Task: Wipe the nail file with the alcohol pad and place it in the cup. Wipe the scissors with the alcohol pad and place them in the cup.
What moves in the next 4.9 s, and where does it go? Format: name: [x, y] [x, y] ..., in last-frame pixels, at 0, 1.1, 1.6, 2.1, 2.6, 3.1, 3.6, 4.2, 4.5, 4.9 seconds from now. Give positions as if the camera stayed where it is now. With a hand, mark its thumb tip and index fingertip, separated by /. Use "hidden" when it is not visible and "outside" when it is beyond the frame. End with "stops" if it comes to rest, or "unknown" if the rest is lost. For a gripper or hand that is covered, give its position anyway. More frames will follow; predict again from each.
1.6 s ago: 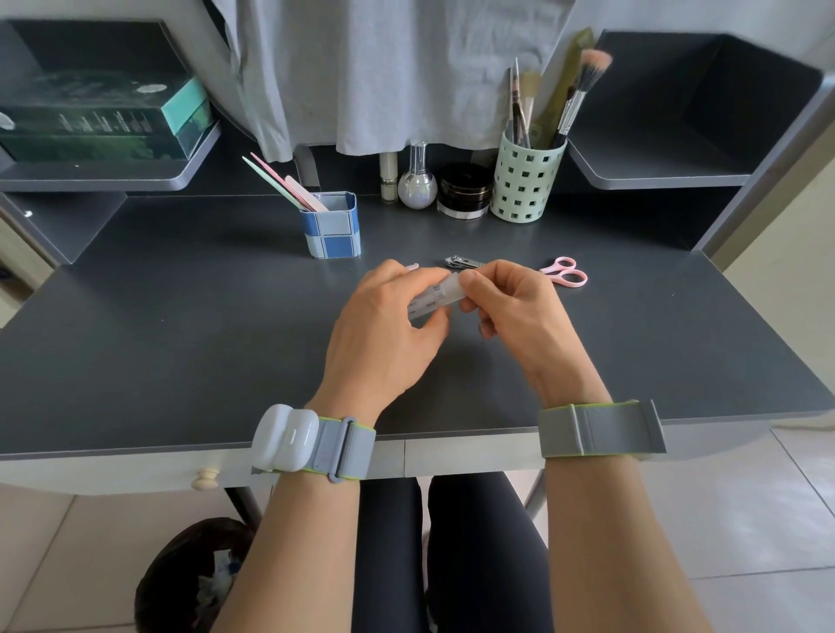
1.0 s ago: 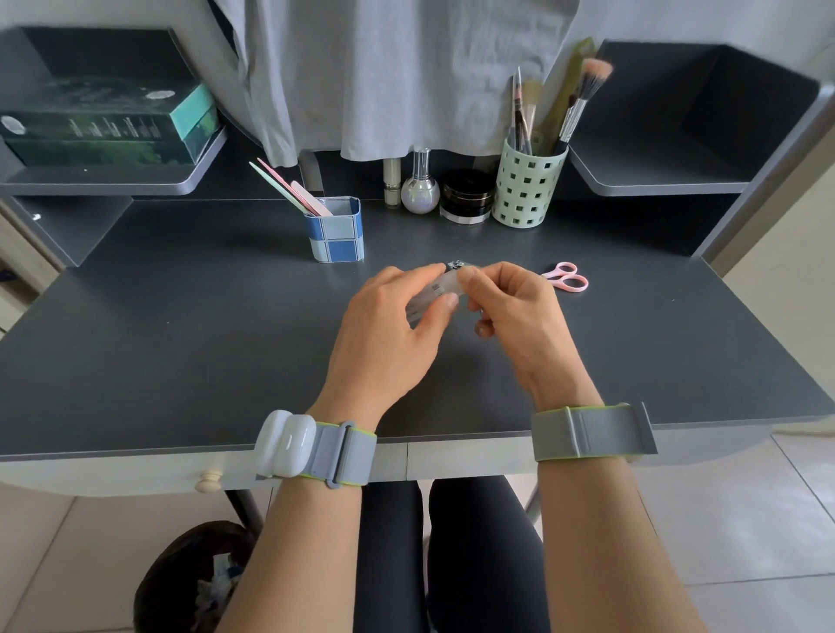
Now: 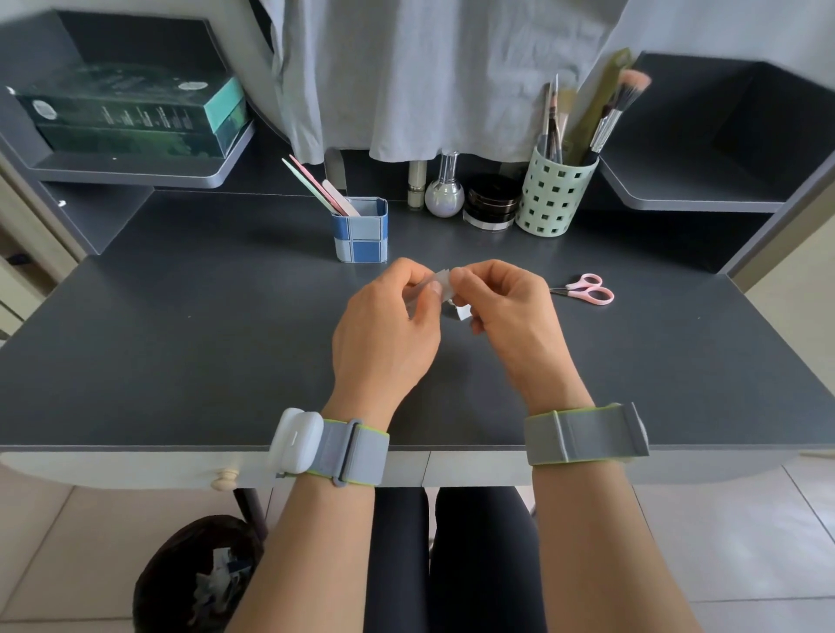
nail file in translucent sleeve: [432, 288] [429, 274] [391, 250] [386, 234] [395, 164] [367, 188] [363, 196] [349, 204] stops
left hand: [431, 281]/[435, 283] [417, 267]/[422, 266] [368, 262]/[385, 239] [350, 266]/[360, 240] [343, 272]/[355, 248] [352, 272]/[361, 251] [358, 270]/[364, 253] [388, 273]/[402, 265] [414, 277]/[426, 271] [421, 287]/[434, 283]
right hand: [458, 271]/[451, 286] [462, 266]/[447, 274] [399, 250]/[397, 260] [403, 214]/[402, 228] [416, 141]/[418, 155] [379, 161]/[376, 169] [378, 180]/[373, 184] [442, 198]/[429, 193] [452, 256]/[449, 254] [464, 282]/[464, 281]

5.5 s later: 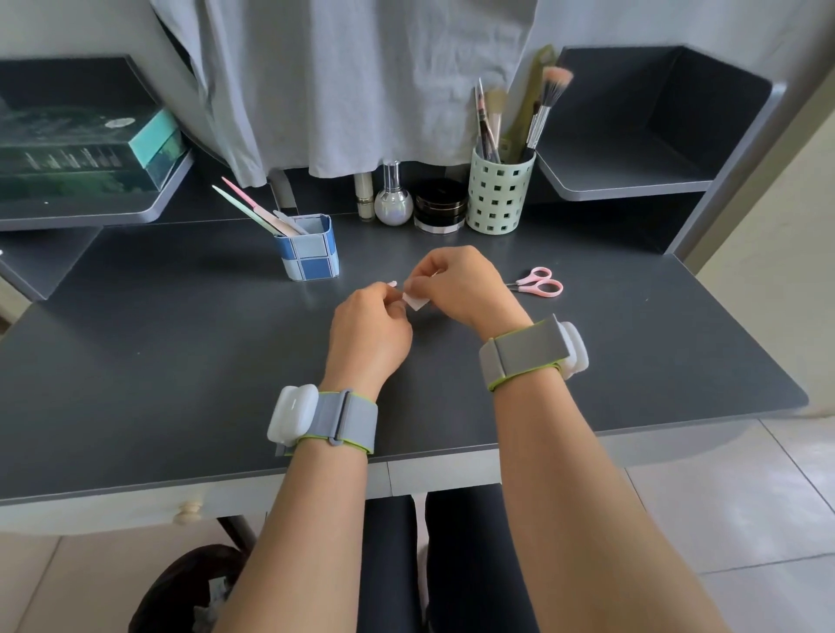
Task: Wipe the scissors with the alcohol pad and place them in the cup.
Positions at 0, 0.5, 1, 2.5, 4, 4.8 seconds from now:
white alcohol pad: [415, 300] [427, 297] [459, 278] [580, 264] [547, 291] [520, 294]
pink-handled scissors: [526, 283] [526, 283] [526, 283] [534, 292] [508, 312] [497, 305]
left hand: [392, 299]/[398, 294] [400, 289]/[405, 298] [427, 286]/[431, 294] [550, 280]/[536, 283] [545, 326]/[516, 323] [512, 307]/[504, 323]
right hand: [411, 287]/[409, 288] [440, 288]/[428, 283] [473, 247]/[470, 259] [594, 253]/[598, 244] [568, 279]/[564, 268] [530, 292]/[530, 284]

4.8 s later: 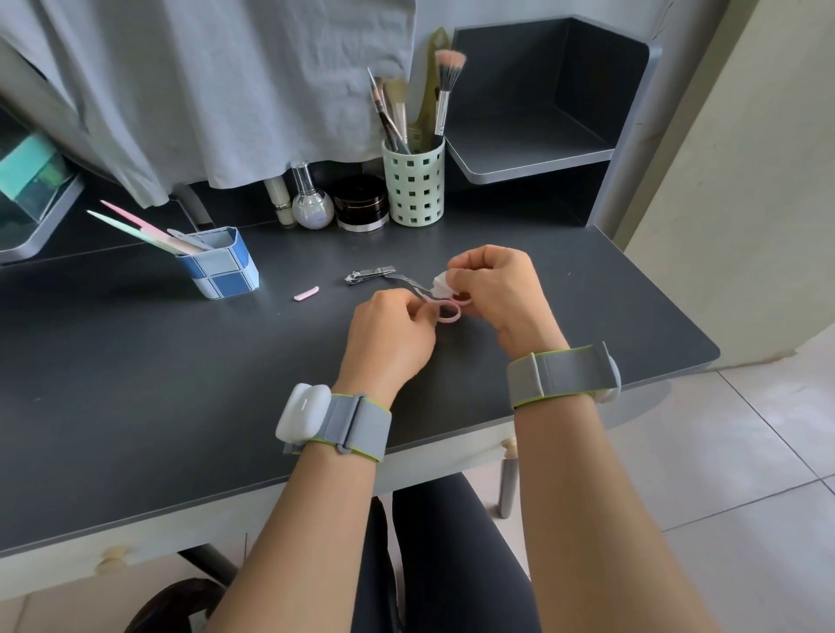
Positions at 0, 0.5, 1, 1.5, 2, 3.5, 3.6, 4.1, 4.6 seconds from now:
white alcohol pad: [442, 285] [429, 283] [428, 277] [382, 285] [372, 293] [348, 285] stops
pink-handled scissors: [429, 298] [420, 293] [391, 305] [358, 310] [337, 311] [343, 318] [343, 318] [348, 319] [349, 315]
left hand: [432, 299]/[429, 316] [417, 295]/[429, 316] [392, 309]/[403, 323] [365, 317]/[371, 327] [346, 314]/[355, 323] [353, 308]/[358, 319] [356, 310]/[359, 321] [364, 317]/[365, 328] [370, 323]/[365, 329]
right hand: [452, 281]/[449, 273] [440, 280]/[436, 273] [435, 260]/[439, 261] [404, 262]/[386, 280] [397, 293]/[383, 281] [346, 298]/[346, 313] [346, 298]/[346, 313] [351, 296]/[350, 311] [352, 287]/[351, 304]

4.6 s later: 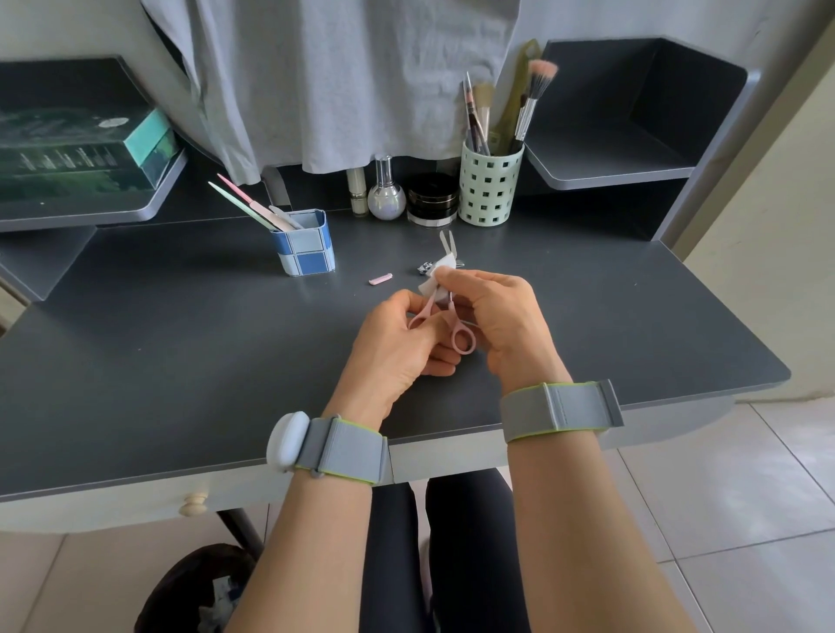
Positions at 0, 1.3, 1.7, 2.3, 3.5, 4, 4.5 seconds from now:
white alcohol pad: [438, 273] [443, 258] [445, 257] [445, 243] [498, 299] [483, 295] [483, 295]
pink-handled scissors: [445, 299] [445, 295] [447, 294] [448, 295] [432, 292] [397, 289] [348, 289]
left hand: [451, 310]/[444, 316] [452, 314]/[440, 323] [453, 315]/[435, 323] [453, 319]/[434, 326] [439, 311]/[429, 316] [408, 306]/[396, 311] [361, 307]/[351, 311]
right hand: [438, 275]/[434, 290] [446, 255]/[443, 265] [442, 252]/[440, 264] [445, 238]/[440, 244] [515, 285]/[501, 280] [473, 254]/[462, 251] [394, 265]/[401, 272]

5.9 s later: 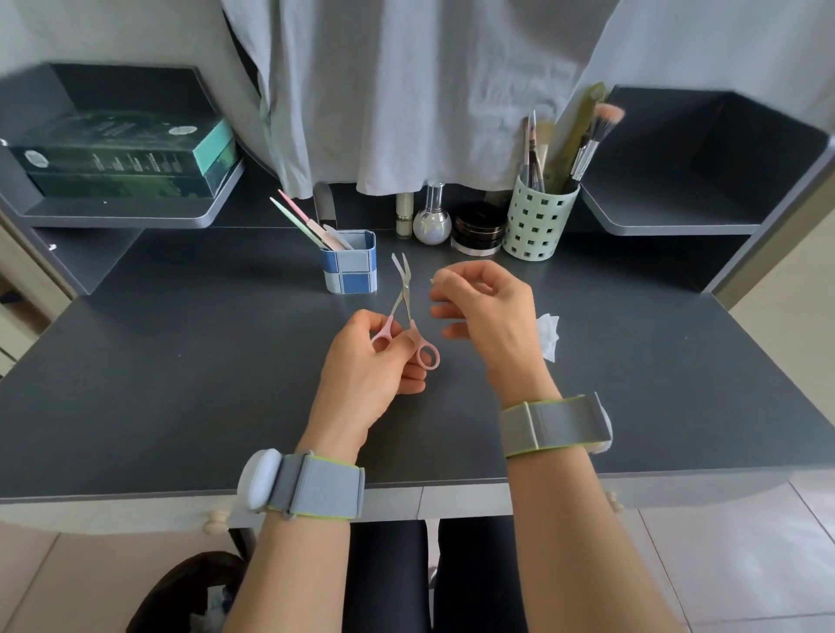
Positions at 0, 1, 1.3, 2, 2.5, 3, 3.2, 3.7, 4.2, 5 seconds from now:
pink-handled scissors: [404, 309] [468, 352] [468, 352] [468, 350] [471, 349] [470, 347] [468, 345] [460, 345] [460, 344] [435, 303]
small pink scissor cap: [433, 281] [499, 308] [504, 306] [499, 306] [494, 295] [487, 291] [482, 294] [474, 299] [474, 301] [482, 285]
left hand: [414, 326]/[401, 332] [472, 378]/[457, 380] [470, 380]/[455, 383] [469, 381]/[455, 383] [472, 382]/[455, 384] [471, 383]/[455, 384] [467, 381]/[453, 383] [465, 376]/[452, 379] [465, 373]/[453, 377] [418, 316]/[407, 293]
right hand: [443, 276]/[442, 282] [507, 318]/[494, 297] [511, 312]/[494, 287] [505, 312]/[495, 295] [499, 292]/[495, 284] [491, 290]/[487, 278] [489, 291]/[482, 281] [486, 295]/[475, 288] [486, 297]/[475, 290] [495, 282]/[482, 276]

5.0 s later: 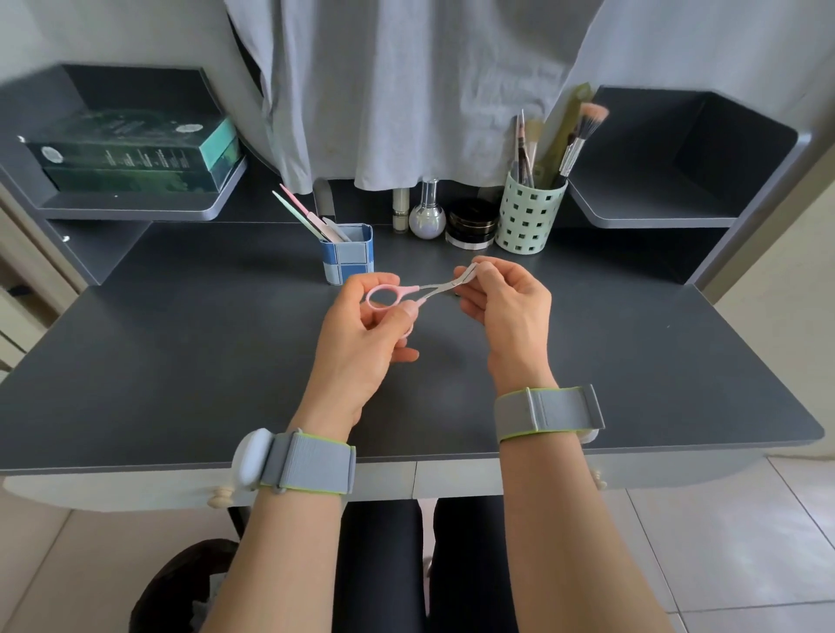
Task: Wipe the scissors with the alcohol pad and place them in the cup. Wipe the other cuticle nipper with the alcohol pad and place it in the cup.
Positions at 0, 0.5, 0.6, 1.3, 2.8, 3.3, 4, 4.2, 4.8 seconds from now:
pink-handled scissors: [427, 290] [409, 279] [403, 276] [356, 217] [344, 192] [340, 204] [335, 220] stops
small pink scissor cap: [470, 271] [455, 274] [451, 269] [396, 219] hidden hidden hidden hidden hidden
left hand: [410, 301]/[400, 280] [375, 280]/[377, 261] [369, 275]/[372, 256] [320, 207]/[323, 188] [345, 185]/[341, 174] [351, 175]/[345, 152] [439, 220]/[446, 225] [450, 241]/[453, 250] [468, 284]/[469, 281]
right hand: [484, 270]/[472, 265] [471, 270]/[461, 268] [467, 269]/[457, 265] [413, 221]/[408, 225] [429, 233]/[423, 237] [438, 233]/[432, 234] [504, 247]/[498, 249] [523, 256]/[518, 255] [531, 299]/[536, 298]

